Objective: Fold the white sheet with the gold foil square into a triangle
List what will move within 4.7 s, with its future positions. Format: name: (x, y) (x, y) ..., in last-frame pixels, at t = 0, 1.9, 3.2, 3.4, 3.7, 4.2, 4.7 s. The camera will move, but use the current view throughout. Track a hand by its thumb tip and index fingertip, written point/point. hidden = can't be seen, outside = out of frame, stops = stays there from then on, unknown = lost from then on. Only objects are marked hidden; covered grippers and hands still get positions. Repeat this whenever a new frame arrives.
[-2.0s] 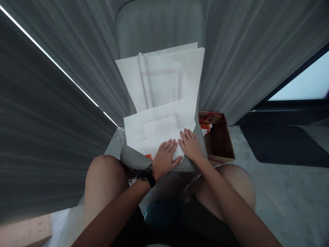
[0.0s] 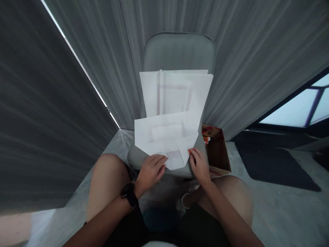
white folded paper sheet with orange marks: (167, 139) (165, 139) (157, 181) (162, 171) (168, 154) (167, 144) (167, 145)
right hand: (191, 155)/(188, 149) (179, 162)/(184, 173) (182, 180)/(178, 182) (178, 185)/(175, 188) (163, 171)/(163, 177) (177, 184)/(178, 182) (202, 177)/(200, 166)

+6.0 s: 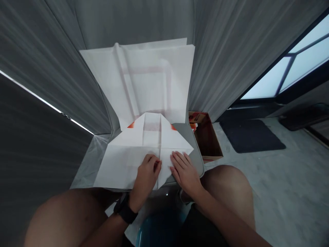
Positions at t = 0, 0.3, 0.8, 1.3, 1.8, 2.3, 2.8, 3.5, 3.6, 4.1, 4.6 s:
left hand: (158, 161)/(160, 163) (163, 170)/(168, 162) (165, 177)/(170, 164) (167, 179)/(169, 163) (167, 179)/(169, 163) (166, 179)/(169, 163) (166, 179)/(169, 163) (167, 179)/(168, 163) (167, 180)/(168, 164) (168, 181)/(169, 164) (184, 187)/(180, 166)
right hand: (171, 166)/(168, 156) (171, 167)/(168, 156) (172, 166)/(168, 155) (174, 166)/(168, 154) (174, 166)/(168, 154) (174, 165)/(168, 155) (172, 176)/(167, 162) (189, 162)/(189, 151) (189, 162)/(189, 151) (180, 167)/(179, 155) (184, 161)/(186, 150)

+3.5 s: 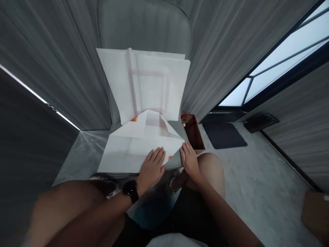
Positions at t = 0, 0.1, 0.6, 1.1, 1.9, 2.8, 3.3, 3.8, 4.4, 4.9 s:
white folded paper sheet with orange marks: (143, 141) (144, 141) (146, 141) (147, 141) (148, 142) (149, 144) (159, 146) (161, 142) (162, 140) (162, 139)
left hand: (165, 165)/(166, 152) (165, 165)/(166, 152) (166, 166)/(166, 152) (179, 168)/(175, 153) (153, 194)/(157, 175) (117, 170)/(115, 175) (144, 177)/(145, 183) (143, 165)/(145, 157) (147, 162)/(150, 153) (147, 164)/(151, 155)
right hand: (181, 151)/(181, 143) (181, 151)/(181, 143) (175, 155)/(174, 146) (178, 151)/(178, 142) (178, 151)/(179, 142) (171, 173)/(170, 160) (146, 180)/(141, 172) (154, 158)/(155, 162) (154, 160)/(153, 151) (154, 161)/(154, 150)

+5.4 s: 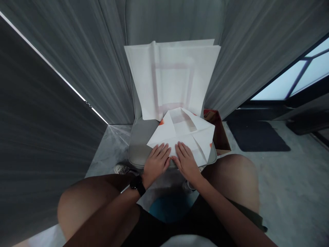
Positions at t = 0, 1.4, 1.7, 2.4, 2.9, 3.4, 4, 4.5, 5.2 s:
left hand: (168, 159)/(172, 148) (166, 159)/(169, 149) (162, 163)/(163, 151) (162, 163)/(162, 151) (152, 157)/(151, 147) (149, 148)/(142, 139) (149, 147)/(141, 139) (148, 148)/(145, 138) (150, 146)/(145, 138)
right hand: (173, 157)/(173, 144) (165, 166)/(167, 150) (164, 167)/(167, 151) (164, 165)/(167, 151) (164, 165)/(167, 150) (164, 164)/(166, 151) (152, 150)/(151, 143) (150, 151)/(150, 143) (165, 156)/(163, 147)

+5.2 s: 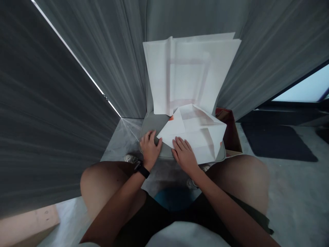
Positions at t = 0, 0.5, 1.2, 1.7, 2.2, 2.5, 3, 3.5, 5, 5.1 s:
white folded paper sheet with orange marks: (193, 132) (194, 133) (193, 132) (193, 132) (193, 132) (192, 131) (196, 135) (177, 137) (181, 136) (181, 135)
left hand: (159, 138)/(156, 131) (156, 138)/(153, 130) (170, 150)/(172, 140) (170, 151)/(171, 140) (170, 151)/(171, 140) (168, 151)/(170, 140) (162, 154)/(163, 143) unknown
right hand: (173, 149)/(172, 140) (173, 149)/(172, 141) (173, 149)/(171, 140) (174, 157)/(174, 143) (189, 177)/(190, 160) (184, 179)/(186, 163) (243, 160)/(239, 149) (210, 142)/(213, 136) (216, 146)/(216, 138) (215, 145)/(216, 137)

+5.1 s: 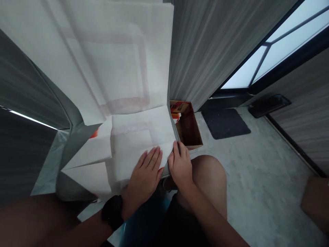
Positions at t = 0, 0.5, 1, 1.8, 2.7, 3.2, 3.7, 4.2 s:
white folded paper sheet with orange marks: (127, 150) (127, 151) (127, 151) (122, 155) stops
left hand: (162, 167)/(163, 152) (160, 168)/(162, 152) (161, 167)/(162, 152) (157, 162)/(160, 147) (157, 160)/(152, 143) stops
right hand: (173, 152)/(173, 141) (178, 140)/(177, 132) (168, 131)/(170, 126) (168, 142)/(162, 140) (166, 150)/(161, 140) (165, 151)/(162, 139) (164, 152)/(165, 138) (170, 150)/(175, 140)

